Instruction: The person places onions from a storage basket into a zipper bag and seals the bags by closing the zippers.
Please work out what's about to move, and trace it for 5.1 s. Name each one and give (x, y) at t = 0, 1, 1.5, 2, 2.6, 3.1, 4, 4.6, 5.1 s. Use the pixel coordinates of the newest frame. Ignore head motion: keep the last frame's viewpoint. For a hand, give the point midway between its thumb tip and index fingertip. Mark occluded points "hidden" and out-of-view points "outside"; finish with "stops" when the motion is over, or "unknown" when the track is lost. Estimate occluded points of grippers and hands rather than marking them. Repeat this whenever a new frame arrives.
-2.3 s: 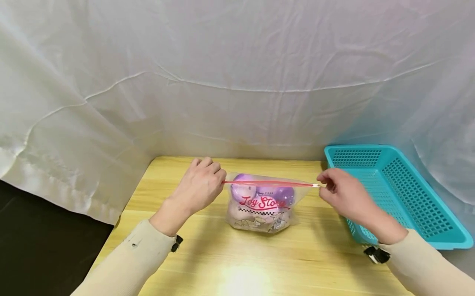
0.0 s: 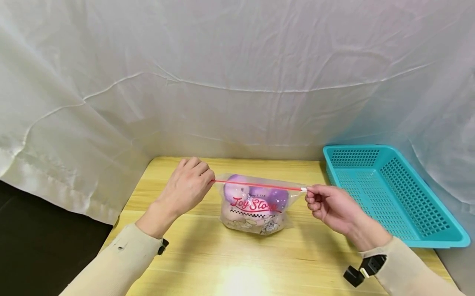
clear Toy Story zipper bag of purple onions: (255, 206) (254, 207) (253, 207) (253, 207) (256, 207) (244, 203) stops
left hand: (213, 180) (211, 180) (210, 180) (208, 181) (247, 198) (299, 201) (303, 196) (300, 195) (297, 192)

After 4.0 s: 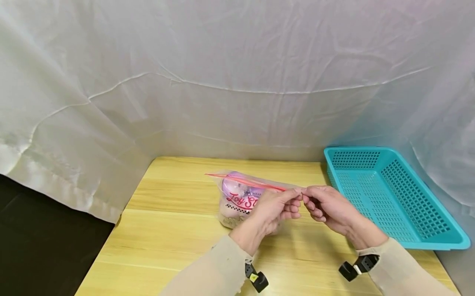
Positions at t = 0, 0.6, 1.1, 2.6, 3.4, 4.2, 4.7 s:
left hand: (302, 194) (300, 193) (297, 191) (295, 187) (295, 189) (294, 186) (290, 185)
right hand: (305, 196) (307, 195) (300, 191) (304, 188) (307, 190) (307, 189) (310, 187)

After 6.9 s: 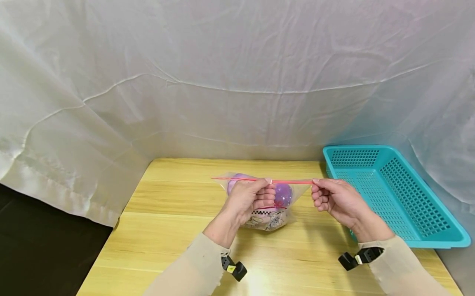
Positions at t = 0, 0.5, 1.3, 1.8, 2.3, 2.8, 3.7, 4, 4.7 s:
left hand: (273, 183) (268, 183) (267, 186) (263, 184) (256, 183) (247, 181) (225, 180) (222, 181) (213, 182)

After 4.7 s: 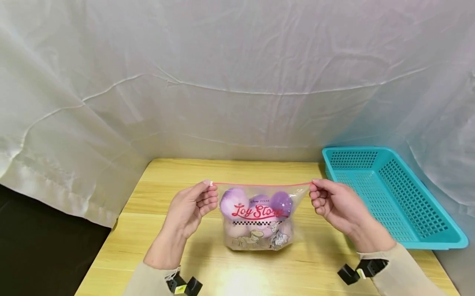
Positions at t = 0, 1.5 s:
clear Toy Story zipper bag of purple onions: (258, 215) (257, 201)
left hand: (213, 185) (229, 209)
right hand: (313, 183) (286, 218)

